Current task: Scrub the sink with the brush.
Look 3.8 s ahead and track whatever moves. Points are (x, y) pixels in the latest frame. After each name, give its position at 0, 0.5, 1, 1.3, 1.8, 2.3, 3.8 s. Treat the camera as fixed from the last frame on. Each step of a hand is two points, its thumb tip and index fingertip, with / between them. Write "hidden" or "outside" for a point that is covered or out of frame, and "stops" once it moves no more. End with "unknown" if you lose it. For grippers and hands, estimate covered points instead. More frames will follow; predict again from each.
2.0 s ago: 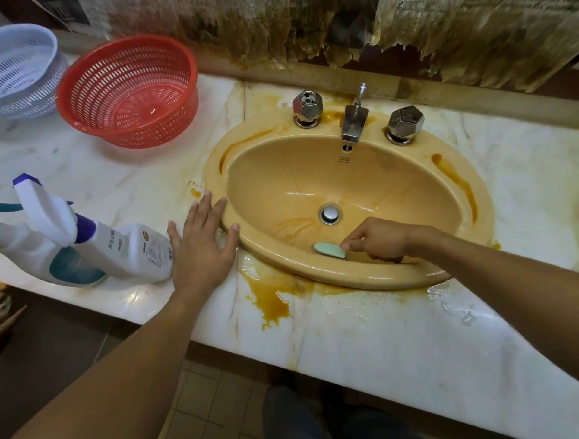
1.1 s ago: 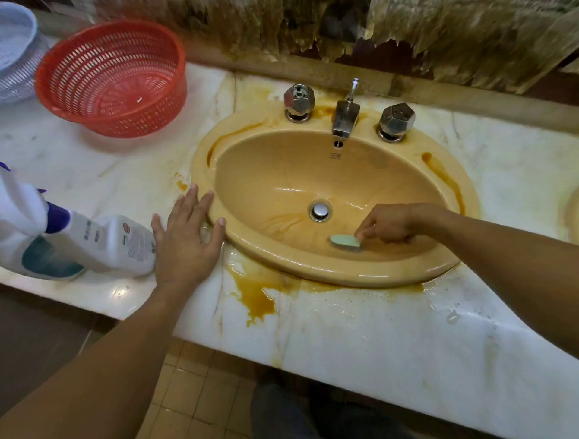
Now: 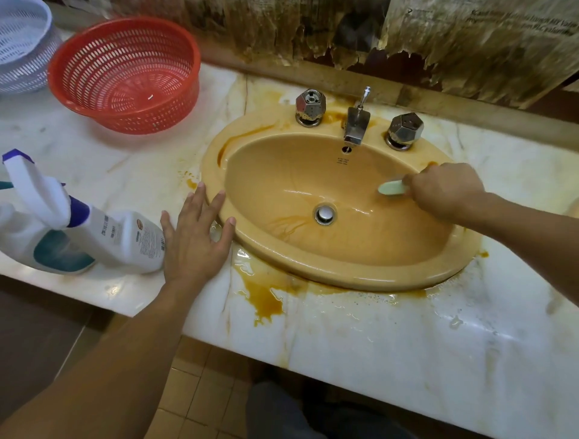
light green scrub brush: (395, 187) (402, 203) (411, 211) (429, 232) (365, 173) (366, 199) (372, 196)
right hand: (415, 187)/(411, 186) (419, 200)/(410, 198) (423, 204)/(413, 204) (444, 223)/(434, 222) (386, 186)/(377, 171) (374, 193)/(369, 188) (384, 197)/(382, 193)

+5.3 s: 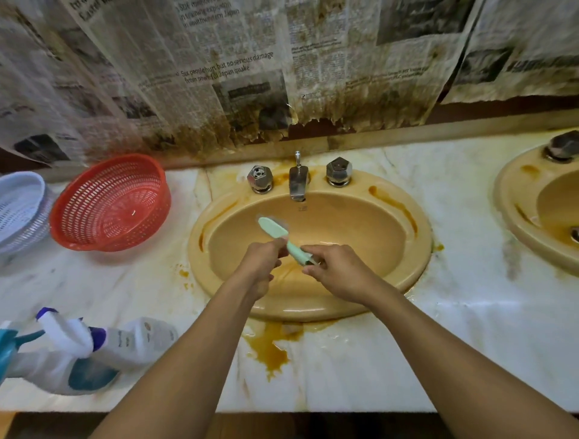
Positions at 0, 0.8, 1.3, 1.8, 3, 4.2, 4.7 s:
light green scrub brush: (281, 235) (276, 258) (296, 272) (301, 263) (301, 259) (321, 282) (303, 285)
left hand: (285, 236)/(288, 245) (266, 259)/(265, 261) (285, 271)/(278, 279) (287, 258)/(282, 261) (283, 261)/(283, 266) (307, 286)/(302, 283) (291, 285)/(294, 288)
right hand: (302, 267)/(297, 246) (456, 252)/(466, 234) (459, 249)/(469, 233) (460, 250)/(469, 234) (460, 249)/(469, 233) (460, 250)/(469, 234) (455, 249)/(470, 232)

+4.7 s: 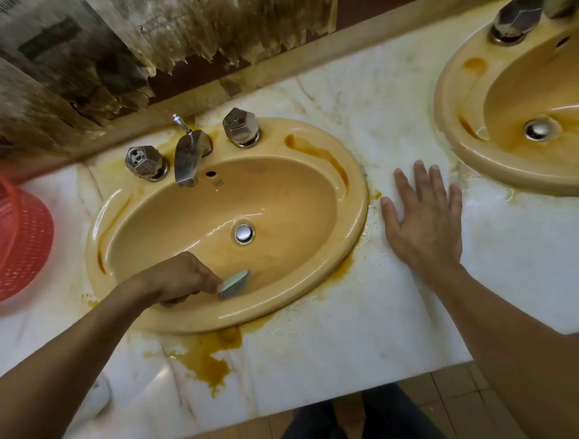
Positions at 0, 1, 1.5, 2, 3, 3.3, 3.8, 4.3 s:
light green scrub brush: (232, 281) (254, 262) (226, 285) (182, 287) (169, 275) (142, 268) (153, 242) (182, 244)
left hand: (216, 286)/(221, 288) (246, 270)/(242, 279) (210, 291)/(207, 296) (180, 286)/(159, 290) (157, 279)/(157, 274) (125, 270)/(128, 265) (136, 246)/(139, 246) (166, 252)/(169, 246)

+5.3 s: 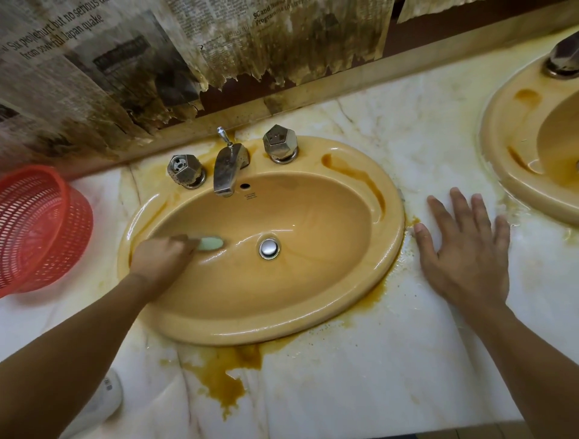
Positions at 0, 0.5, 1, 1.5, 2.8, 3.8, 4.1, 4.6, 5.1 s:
light green scrub brush: (207, 243) (206, 209) (198, 223) (198, 225) (234, 216) (243, 199) (278, 228) (272, 251) (297, 276)
left hand: (189, 252)/(194, 241) (162, 217)/(185, 199) (172, 229)/(187, 215) (188, 219)/(187, 219) (226, 226)/(220, 214) (234, 209)/(227, 195) (269, 234)/(265, 224) (264, 257)/(262, 248) (288, 282)/(286, 272)

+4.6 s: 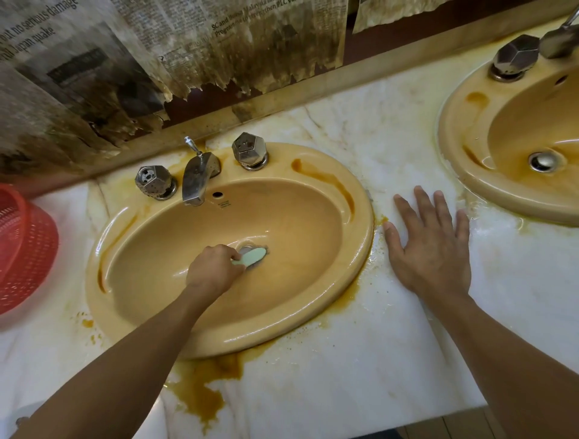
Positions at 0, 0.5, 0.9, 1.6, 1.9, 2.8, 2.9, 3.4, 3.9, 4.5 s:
light green scrub brush: (250, 258) (275, 282) (215, 272) (150, 243) (176, 221) (184, 184) (185, 186) (184, 189) (184, 178) (175, 180)
left hand: (241, 265)/(239, 256) (266, 288)/(263, 278) (211, 299)/(208, 280) (176, 291)/(84, 247) (120, 318)/(91, 288) (107, 323)/(86, 299) (108, 322)/(87, 297) (107, 318)/(87, 294) (106, 316)/(87, 292) (104, 314)/(86, 291)
right hand: (394, 222)/(406, 195) (393, 224)/(406, 196) (393, 229)/(398, 205) (153, 251)/(158, 268) (180, 228)/(177, 243) (199, 179)/(201, 180) (196, 177)/(198, 177) (195, 179)/(199, 185) (195, 167)/(196, 168) (180, 163)/(182, 166)

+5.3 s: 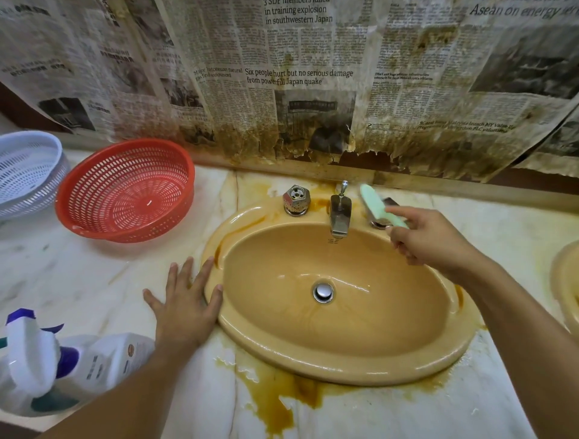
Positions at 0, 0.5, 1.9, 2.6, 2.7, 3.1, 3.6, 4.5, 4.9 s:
light green scrub brush: (378, 209) (357, 211) (360, 206) (362, 225) (361, 218) (361, 224) (359, 217) (335, 188) (339, 188)
right hand: (392, 228)/(381, 210) (366, 228)/(360, 222) (364, 213)/(363, 211) (363, 243)/(369, 227) (362, 234)/(367, 219) (361, 242)/(366, 226) (358, 232)/(365, 217) (360, 184)/(345, 182) (371, 184)/(354, 184)

